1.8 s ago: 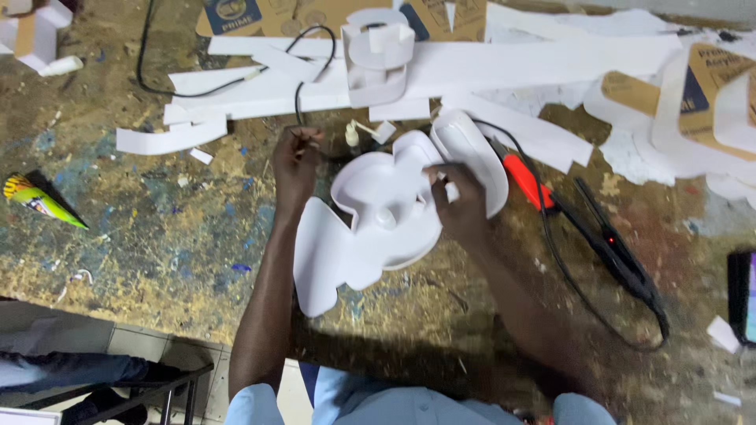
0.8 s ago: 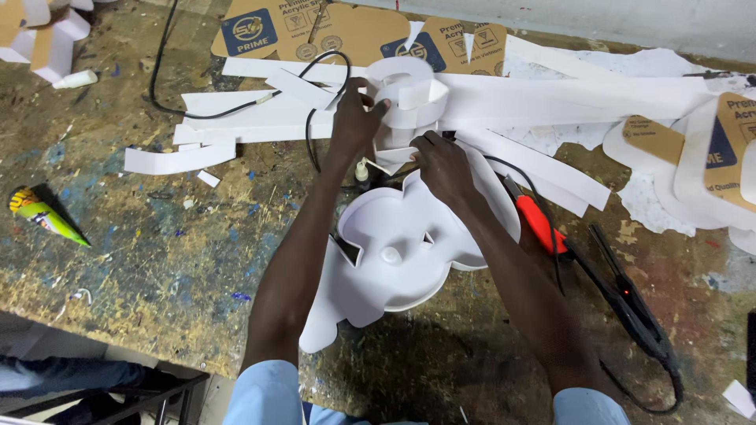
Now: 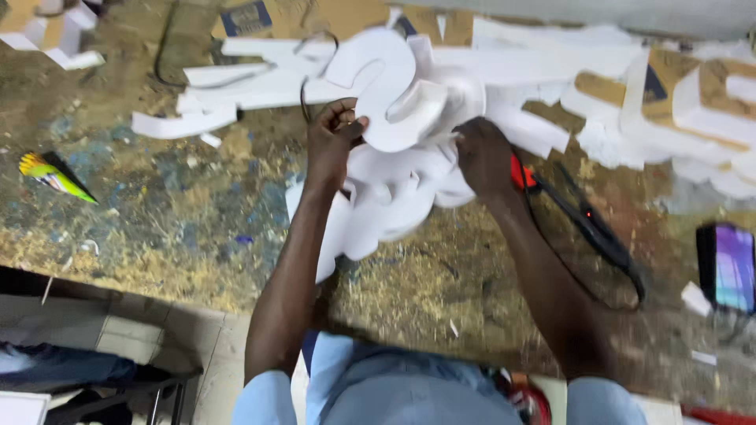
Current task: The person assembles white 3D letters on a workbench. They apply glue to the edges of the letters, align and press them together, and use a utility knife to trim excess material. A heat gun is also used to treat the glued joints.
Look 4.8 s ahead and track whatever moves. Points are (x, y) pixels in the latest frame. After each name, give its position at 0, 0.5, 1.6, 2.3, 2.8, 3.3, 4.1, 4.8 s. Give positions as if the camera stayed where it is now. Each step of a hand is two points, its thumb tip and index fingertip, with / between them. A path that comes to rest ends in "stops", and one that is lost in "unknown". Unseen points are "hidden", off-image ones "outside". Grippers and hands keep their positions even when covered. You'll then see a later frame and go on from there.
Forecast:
white letter S: (384, 90) (450, 200) (466, 238) (426, 235) (423, 240) stops
white 3D letter b: (454, 97) (536, 174) (525, 212) (484, 203) stops
large white joined 3D letters: (380, 195) (380, 195) (380, 195) (380, 195) (355, 161) (366, 168) (362, 165) (358, 164)
long white plastic strip: (496, 61) (496, 61) (496, 61) (496, 61) (496, 61) (496, 61) (420, 44) (440, 66)
left hand: (365, 116)/(357, 103) (428, 220)/(424, 200) (464, 267)/(458, 224) (424, 267)/(418, 226) (274, 182)/(248, 159) (344, 204)/(336, 188) (346, 207)/(338, 191) (341, 209)/(334, 196)
right hand: (453, 133)/(455, 129) (533, 218)/(537, 209) (513, 252)/(503, 245) (480, 239)/(483, 220) (430, 237)/(434, 188) (459, 92)/(456, 79) (465, 56)/(464, 20) (532, 73)/(548, 53)

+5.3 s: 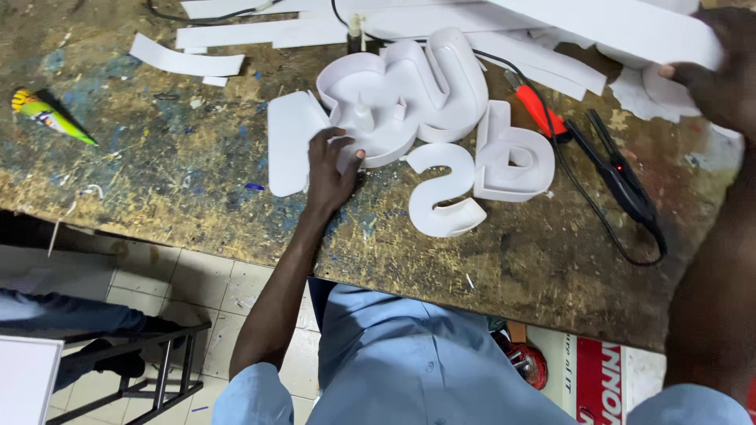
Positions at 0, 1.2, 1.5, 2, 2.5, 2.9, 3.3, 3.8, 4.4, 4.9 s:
long white plastic strip: (602, 21) (562, 123) (579, 116) (493, 133) (272, 97) (204, 112) (170, 147) (143, 184) (134, 192) (124, 200)
small translucent glue bottle: (364, 116) (364, 116) (364, 116) (364, 116) (364, 116) (364, 116) (364, 116) hidden hidden (385, 108)
left hand: (359, 152)/(349, 140) (409, 121)/(413, 86) (474, 122)/(489, 89) (329, 78)/(331, 53) (311, 106)/(304, 106) (247, 110)/(249, 108) (290, 134)/(289, 116) (306, 143)/(310, 136) (294, 147)/(290, 144) (292, 148)/(289, 146)
right hand: (663, 66)/(691, 17) (580, 157)/(599, 124) (677, 152)/(718, 113) (579, 179)/(607, 166) (436, 129)/(445, 132) (476, 142)/(481, 135) (423, 159)/(416, 140) (376, 71)/(364, 69) (357, 151)/(337, 134) (407, 111)/(377, 98)

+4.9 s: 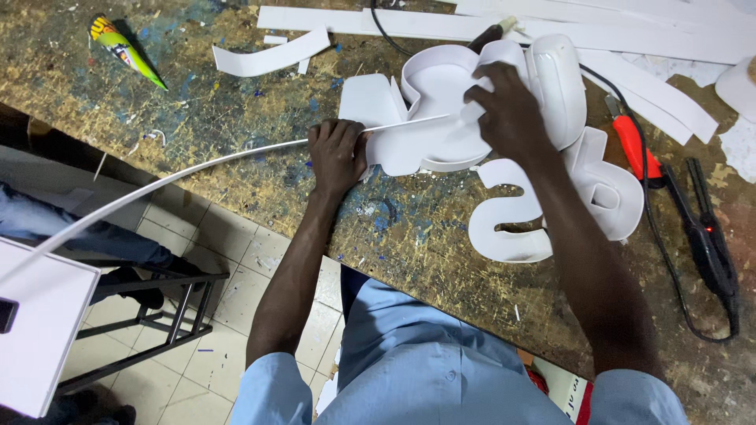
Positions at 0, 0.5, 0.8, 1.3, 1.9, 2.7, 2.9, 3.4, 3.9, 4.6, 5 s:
large white joined 3D letters: (456, 106) (456, 106) (456, 106) (459, 105) (503, 114) stops
long white plastic strip: (207, 164) (201, 164) (207, 163) (212, 162) (254, 147) (268, 133) (269, 132) (248, 152) (234, 160) (243, 198) (248, 239)
small translucent glue bottle: (472, 111) (474, 87) (471, 89) (528, 99) stops
left hand: (366, 133)/(362, 130) (366, 132)/(362, 130) (368, 129)/(364, 128) (372, 125)/(365, 123) (415, 124)/(411, 119) (423, 132)/(410, 127) (421, 132)/(406, 129) (455, 157)/(469, 135) (443, 148)/(443, 144) (441, 174)/(451, 154) (436, 173)/(448, 158)
right hand: (495, 119)/(468, 98) (459, 99)/(472, 85) (459, 104)/(471, 92) (459, 179)/(460, 158) (490, 182)/(493, 168) (512, 216)/(512, 193) (496, 149)/(494, 125) (474, 147)/(467, 145) (477, 174)/(494, 166) (465, 171)/(467, 160) (465, 167)/(464, 156)

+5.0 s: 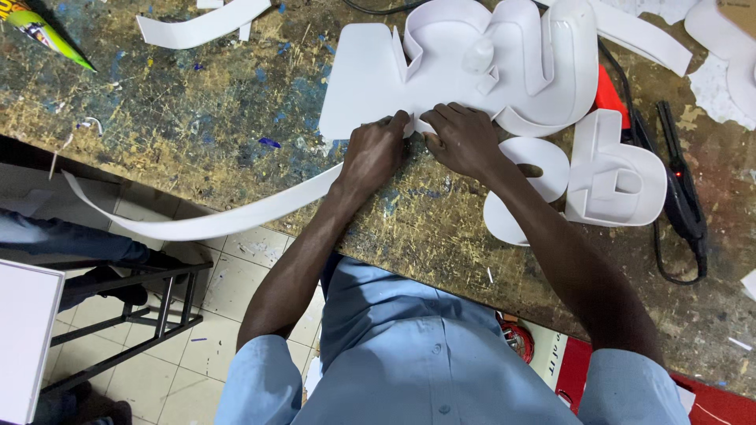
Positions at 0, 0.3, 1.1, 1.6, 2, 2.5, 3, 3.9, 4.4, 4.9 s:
large white joined 3D letters: (461, 68) (461, 70) (469, 55) stops
long white plastic strip: (201, 228) (206, 236) (190, 159) (191, 166) (198, 166) (204, 171) (203, 143) (201, 71) (190, 60) (269, 9)
left hand: (397, 140)/(408, 123) (400, 147)/(406, 127) (385, 129)/(405, 100) (391, 126)/(405, 104) (384, 132)/(403, 105) (383, 134)/(407, 102) (391, 109)/(401, 96) (394, 98)/(385, 56) (389, 108)/(365, 94) (407, 103)/(377, 90)
right hand: (427, 131)/(425, 119) (425, 132)/(425, 122) (421, 118)/(421, 99) (426, 118)/(416, 97) (424, 118)/(415, 100) (424, 115)/(418, 101) (427, 76)/(418, 80) (448, 89)/(436, 69) (429, 106)/(425, 106) (433, 106)/(437, 105)

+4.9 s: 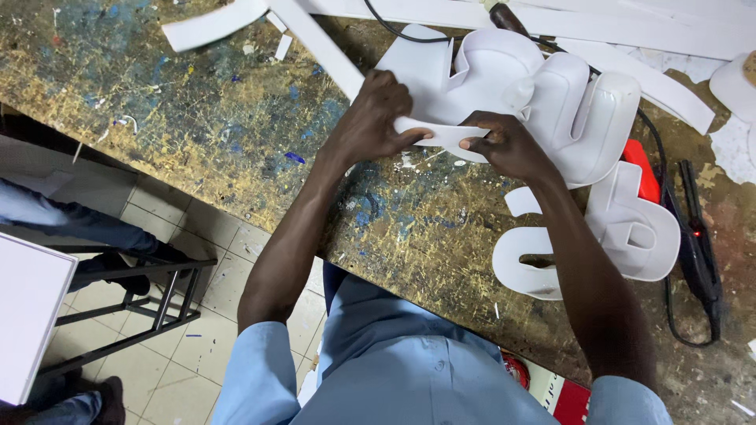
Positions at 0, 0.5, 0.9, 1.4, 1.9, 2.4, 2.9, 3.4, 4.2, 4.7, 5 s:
large white joined 3D letters: (499, 102) (499, 102) (499, 102) (483, 120) (480, 113) (476, 111) (489, 112) (506, 114) (520, 116) stops
long white plastic strip: (313, 38) (254, 99) (260, 113) (261, 136) (262, 131) (254, 145) (242, 139) (259, 135) (271, 105) (282, 107) (281, 108)
left hand: (434, 137)/(406, 121) (410, 158)/(403, 148) (414, 143)/(404, 145) (404, 146)/(406, 152) (411, 138)/(394, 156) (411, 139)/(396, 152) (411, 137)/(407, 145) (445, 160)/(462, 144) (436, 152)/(475, 144) (443, 163)/(477, 143) (455, 156)/(479, 137)
right hand: (458, 141)/(461, 140) (425, 152)/(419, 134) (448, 151)/(444, 144) (426, 137)/(421, 136) (426, 135)/(419, 135) (422, 130)/(419, 136) (427, 138)/(426, 124) (458, 162)/(460, 155) (476, 169)/(479, 163) (605, 168)/(599, 155) (675, 178)/(656, 166)

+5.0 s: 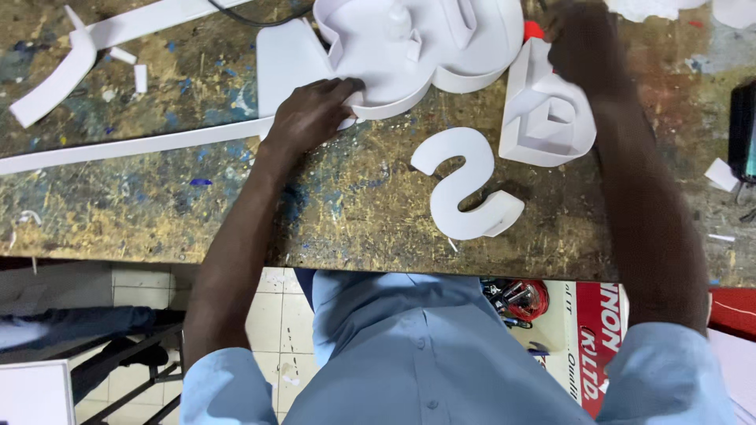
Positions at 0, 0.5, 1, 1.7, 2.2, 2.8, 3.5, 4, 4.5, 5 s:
white letter S: (464, 184) (464, 184) (464, 184) (464, 184) (464, 184) (439, 191) (455, 142) (462, 120) stops
large white joined 3D letters: (387, 52) (387, 52) (387, 52) (338, 61) (328, 74) stops
long white plastic strip: (142, 142) (107, 134) (103, 151) (84, 171) (114, 160) (145, 145) (153, 136) (161, 136) (176, 131) (183, 128)
red utility knife: (534, 32) (544, 48) (536, 24) (423, 18) (415, 106) (402, 77) (427, 180) (395, 171) (386, 157) (388, 155)
left hand: (349, 115)/(361, 86) (335, 102)/(343, 76) (320, 102)/(322, 85) (316, 108)/(313, 100) (338, 127)/(341, 115) (349, 128)/(347, 117) (350, 128)/(362, 112) (352, 130)/(363, 119) (346, 125)/(358, 115) (353, 121)/(359, 113)
right hand: (571, 45)/(549, 40) (539, 76)/(540, 37) (536, 29)/outside (419, 24)/(423, 14) (415, 74)/(412, 91) (401, 84)/(402, 52) (431, 179)/(422, 151) (394, 157)/(389, 132) (385, 146)/(384, 124) (390, 144)/(388, 123)

